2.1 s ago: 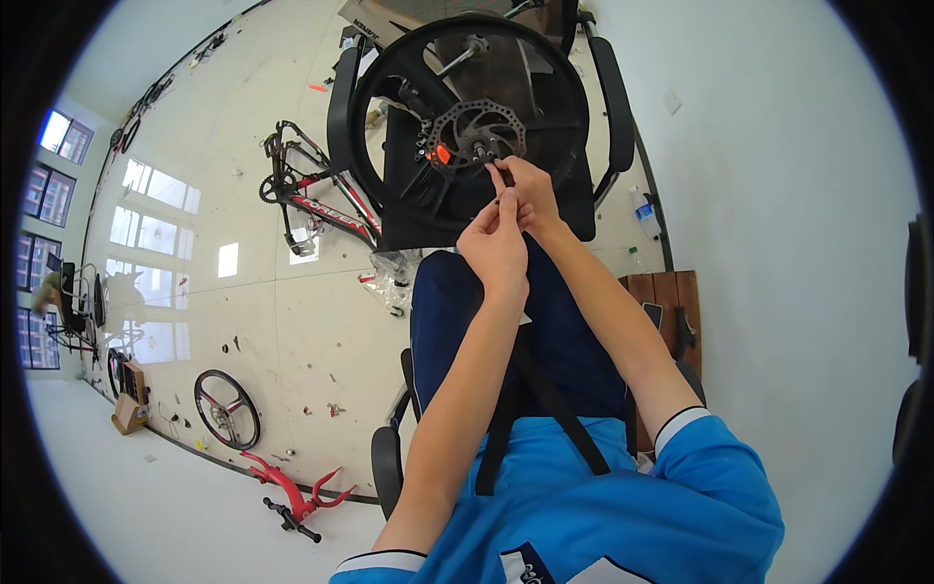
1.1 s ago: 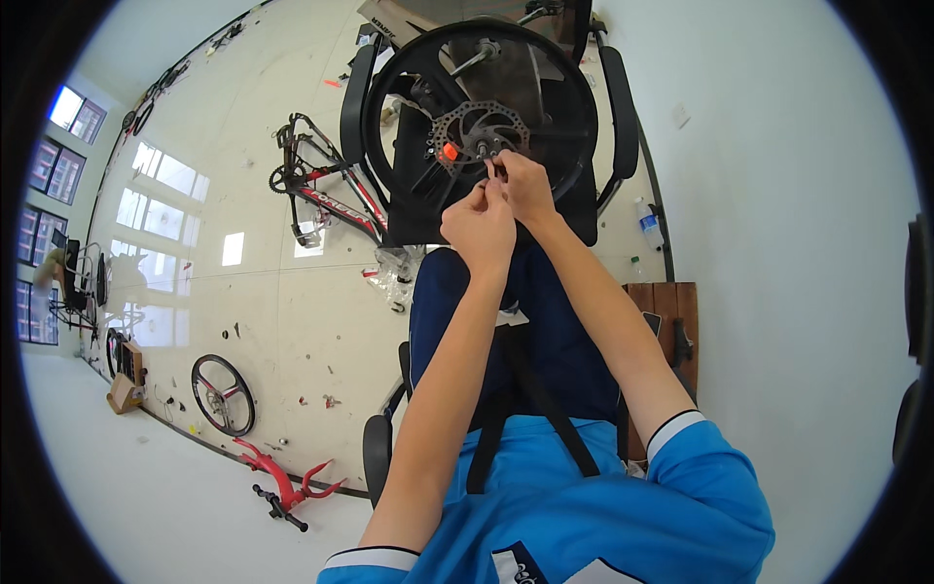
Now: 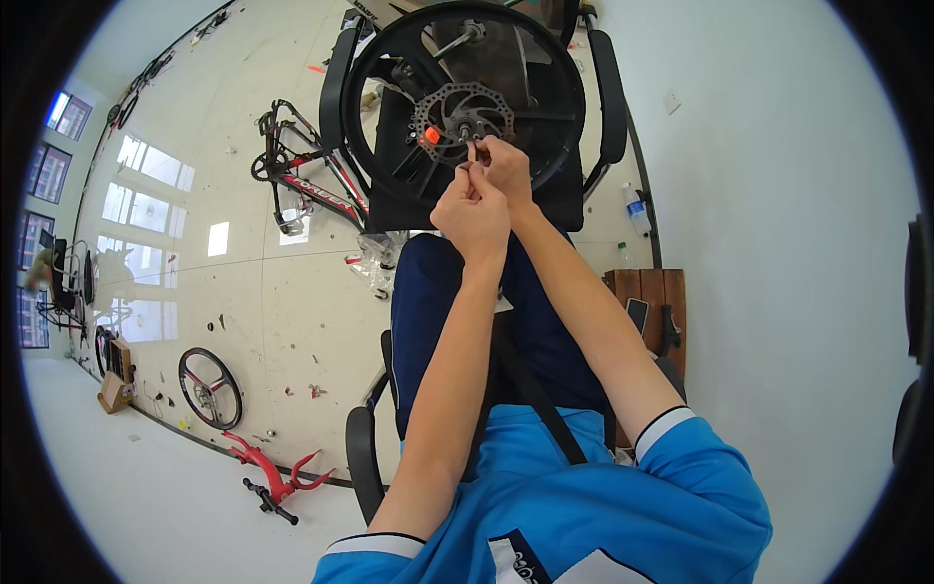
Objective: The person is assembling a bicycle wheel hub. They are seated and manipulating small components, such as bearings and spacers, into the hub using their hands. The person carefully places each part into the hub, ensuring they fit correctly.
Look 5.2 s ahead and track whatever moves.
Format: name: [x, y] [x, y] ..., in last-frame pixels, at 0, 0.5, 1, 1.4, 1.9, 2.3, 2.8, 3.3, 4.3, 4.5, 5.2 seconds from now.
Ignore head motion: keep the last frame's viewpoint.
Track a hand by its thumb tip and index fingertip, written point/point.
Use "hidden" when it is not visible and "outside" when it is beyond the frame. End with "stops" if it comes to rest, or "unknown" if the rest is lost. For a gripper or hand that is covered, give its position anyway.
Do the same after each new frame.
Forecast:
black L-shaped hex key: [477, 158] [493, 154] [490, 151] [483, 149] [483, 145] [488, 140] [560, 222] [552, 237] [551, 237] [548, 235] [540, 233]
left hand: [475, 164]/[477, 164] [492, 169]/[495, 167] [491, 161]/[495, 160] [486, 162]/[479, 153] [483, 169]/[487, 151] [486, 167]/[488, 151] [469, 200]/[465, 201] [503, 189]/[497, 193] [500, 202]/[491, 199] [491, 201]/[484, 198] [490, 221]/[488, 218]
right hand: [467, 148]/[481, 153] [480, 140]/[490, 140] [479, 140]/[489, 139] [478, 138]/[487, 142] [476, 135]/[488, 141] [476, 135]/[491, 142] [523, 200]/[526, 207] [522, 213]/[525, 224] [518, 215]/[523, 227] [517, 216]/[522, 228] [512, 223]/[512, 225]

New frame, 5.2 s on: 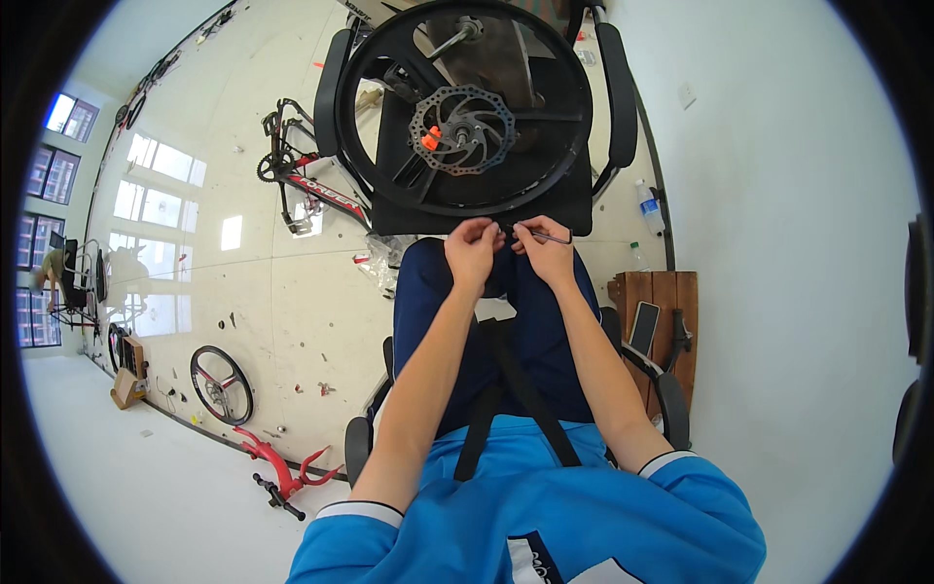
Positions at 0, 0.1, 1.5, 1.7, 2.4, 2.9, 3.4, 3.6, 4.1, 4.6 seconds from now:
black L-shaped hex key: [546, 238] [541, 246] [536, 282] [537, 283] [494, 299] [464, 295] [451, 293] [457, 295] [466, 302] [458, 297]
small dark rotor bolt: [501, 232] [503, 238] [501, 256] [502, 257] [475, 254] [451, 258] hidden hidden hidden [448, 256]
left hand: [494, 225]/[492, 222] [497, 239]/[494, 235] [488, 250]/[483, 244] [490, 251]/[485, 244] [471, 241]/[478, 238] [439, 243]/[447, 238] [443, 247]/[454, 244] [446, 247]/[455, 245] [450, 250]/[454, 252] [439, 242]/[444, 243]
right hand: [517, 228]/[517, 230] [513, 238]/[511, 237] [509, 267]/[508, 264] [508, 267]/[507, 264] [480, 273]/[480, 264] [473, 320]/[466, 292] [468, 347]/[456, 328] [471, 345]/[457, 331] [474, 352]/[465, 334] [465, 349]/[470, 338]

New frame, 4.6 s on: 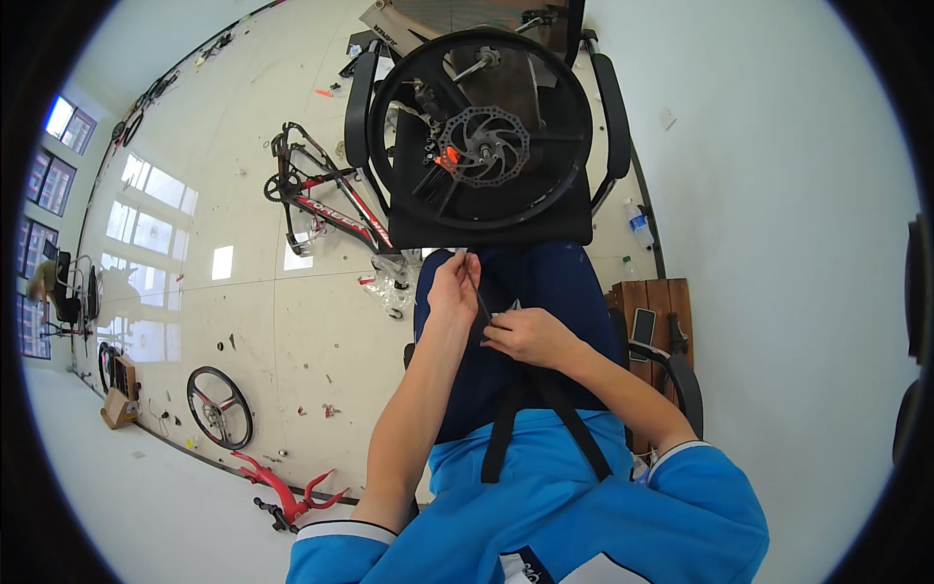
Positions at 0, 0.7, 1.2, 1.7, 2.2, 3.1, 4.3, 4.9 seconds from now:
black L-shaped hex key: [479, 299] [486, 295] [481, 206] [474, 202] [479, 193] [468, 187] [477, 168] [477, 172]
small dark rotor bolt: [466, 264] [467, 259] [478, 168] [473, 166] [473, 162] hidden hidden hidden
left hand: [457, 251]/[462, 252] [462, 243]/[464, 245] [473, 160]/[473, 161] [470, 158]/[467, 157] [472, 156]/[470, 159] [469, 151]/[464, 154] [464, 151]/[469, 154] [466, 146]/[472, 156]
right hand: [489, 346]/[494, 335] [492, 337]/[494, 325] [476, 241]/[477, 232] [470, 233]/[469, 226] [477, 215]/[476, 211] [466, 206]/[471, 202] [482, 186]/[482, 185] [482, 169]/[475, 182]

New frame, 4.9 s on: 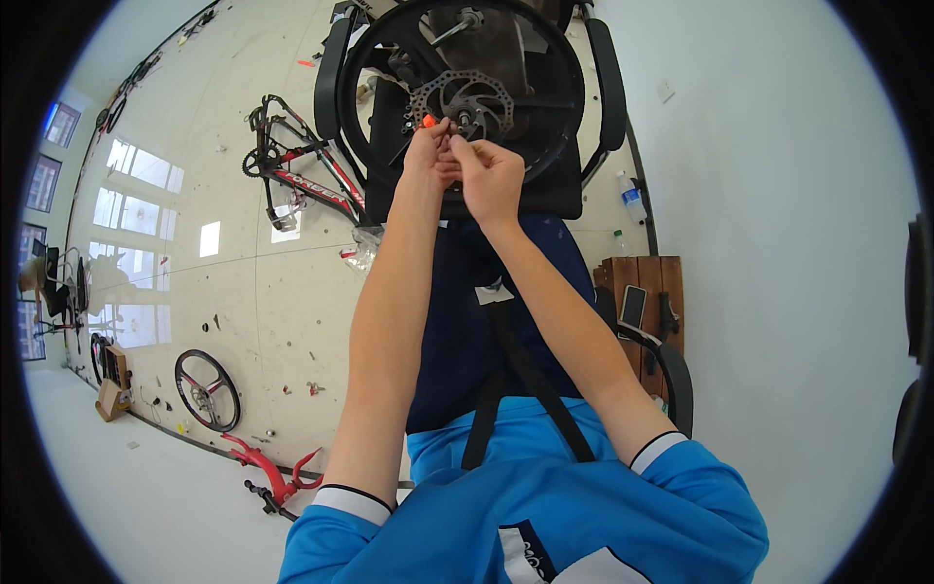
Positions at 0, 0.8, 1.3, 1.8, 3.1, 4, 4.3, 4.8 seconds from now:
black L-shaped hex key: [454, 143] [458, 150] [458, 162] [453, 157] [461, 157] [450, 160] [458, 167] [455, 160]
right hand: [457, 139]/[450, 153] [462, 163]/[462, 158] [452, 137]/[446, 152] [452, 131]/[442, 136] [455, 152]/[450, 136] [452, 159]/[446, 147] [459, 165]/[441, 148] [454, 153]/[442, 136]

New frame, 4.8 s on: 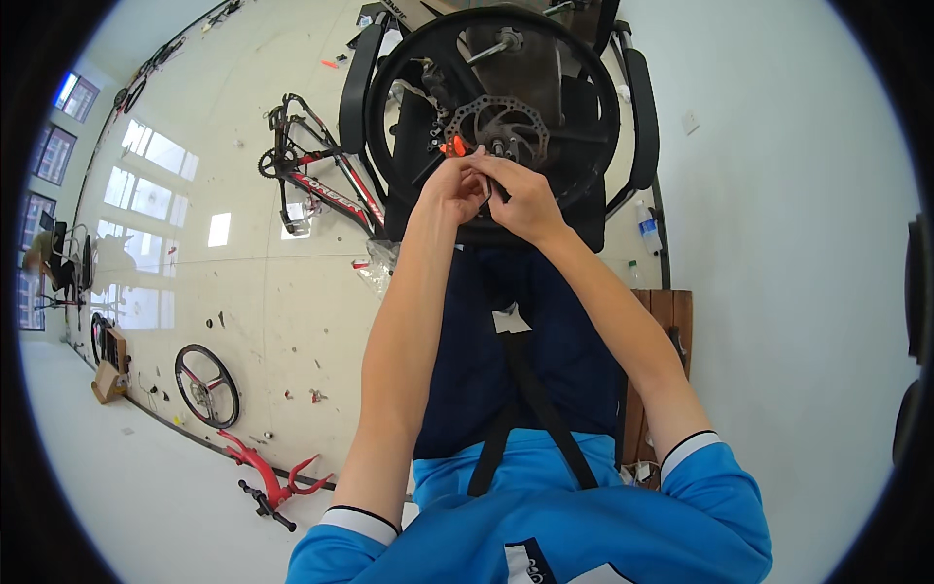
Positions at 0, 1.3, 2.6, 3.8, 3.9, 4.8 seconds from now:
black L-shaped hex key: [485, 187] [474, 184] hidden [562, 247] [562, 248] [550, 235]
left hand: [478, 148]/[478, 156] [473, 149]/[478, 149] [438, 238]/[440, 236] [505, 211]/[477, 197] [499, 212]/[477, 202] [496, 229]/[488, 213]
right hand: [485, 180]/[475, 162] [476, 187]/[469, 171] [481, 243]/[478, 232] [544, 243]/[541, 240] [543, 243]/[540, 240] [542, 241]/[532, 238]

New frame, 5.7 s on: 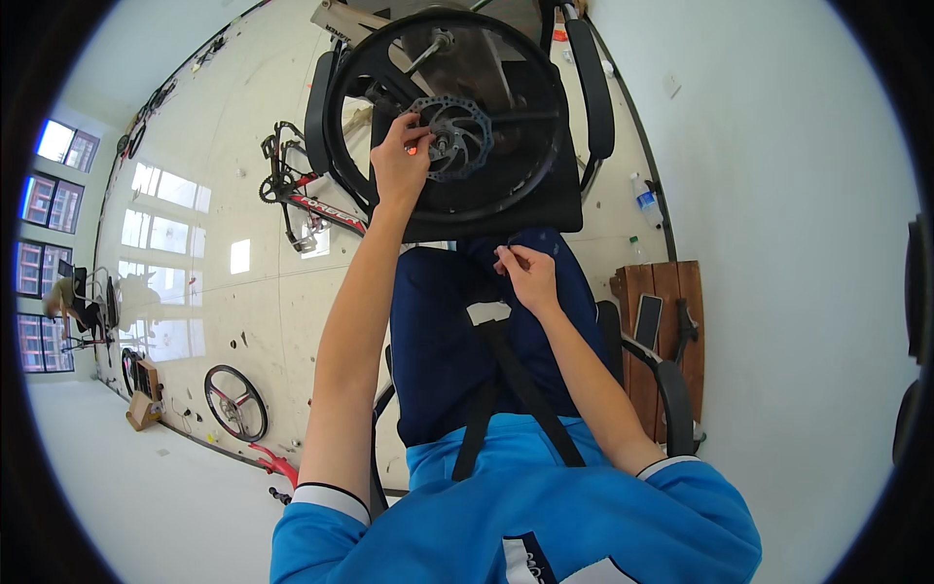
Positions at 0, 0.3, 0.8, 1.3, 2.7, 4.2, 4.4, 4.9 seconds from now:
black L-shaped hex key: [509, 251] [518, 234] [482, 126] [451, 135] [445, 164] [434, 166] [435, 167] [423, 161]
left hand: [428, 136]/[419, 117] [430, 137]/[413, 102] [437, 138]/[387, 109] [443, 139]/[406, 107] [441, 143]/[437, 133] [425, 177]/[414, 158] [430, 183]/[422, 174] [421, 179]/[412, 170]
right hand: [501, 249]/[497, 258] [504, 238]/[504, 243] [474, 129]/[470, 123] [449, 142]/[446, 133] [440, 156]/[437, 144] [425, 159]/[439, 157] [420, 161]/[449, 163] [424, 168]/[421, 155]

